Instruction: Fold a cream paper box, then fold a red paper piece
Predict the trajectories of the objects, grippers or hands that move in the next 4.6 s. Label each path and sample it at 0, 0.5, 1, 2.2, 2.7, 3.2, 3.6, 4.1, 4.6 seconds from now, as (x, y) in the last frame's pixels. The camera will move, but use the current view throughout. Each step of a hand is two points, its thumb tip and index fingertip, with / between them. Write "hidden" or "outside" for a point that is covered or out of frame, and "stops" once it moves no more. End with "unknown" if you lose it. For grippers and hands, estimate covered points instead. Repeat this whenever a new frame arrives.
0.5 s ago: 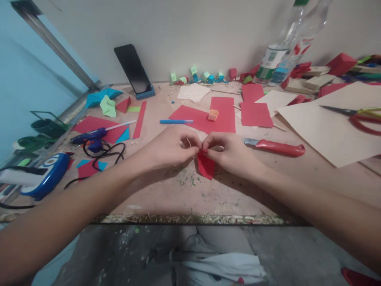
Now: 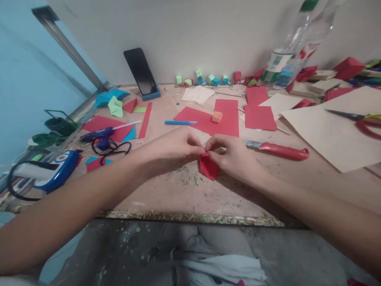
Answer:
small folded red paper: (208, 165) (206, 166) (205, 169) (203, 170) (202, 165) (202, 156) (207, 156) (205, 158) (208, 138)
left hand: (207, 152)/(199, 160) (204, 153)/(200, 161) (201, 156)/(195, 163) (198, 158)/(198, 161) (199, 153)/(206, 158) (198, 140)/(203, 147) (202, 143)/(204, 151) (205, 147)/(207, 154) (209, 150)/(208, 136)
right hand: (211, 155)/(205, 154) (213, 154)/(207, 155) (213, 156)/(207, 160) (211, 157)/(207, 158) (211, 155)/(209, 157) (209, 145)/(208, 152) (207, 145)/(204, 151) (209, 148)/(213, 156) (206, 139)/(206, 143)

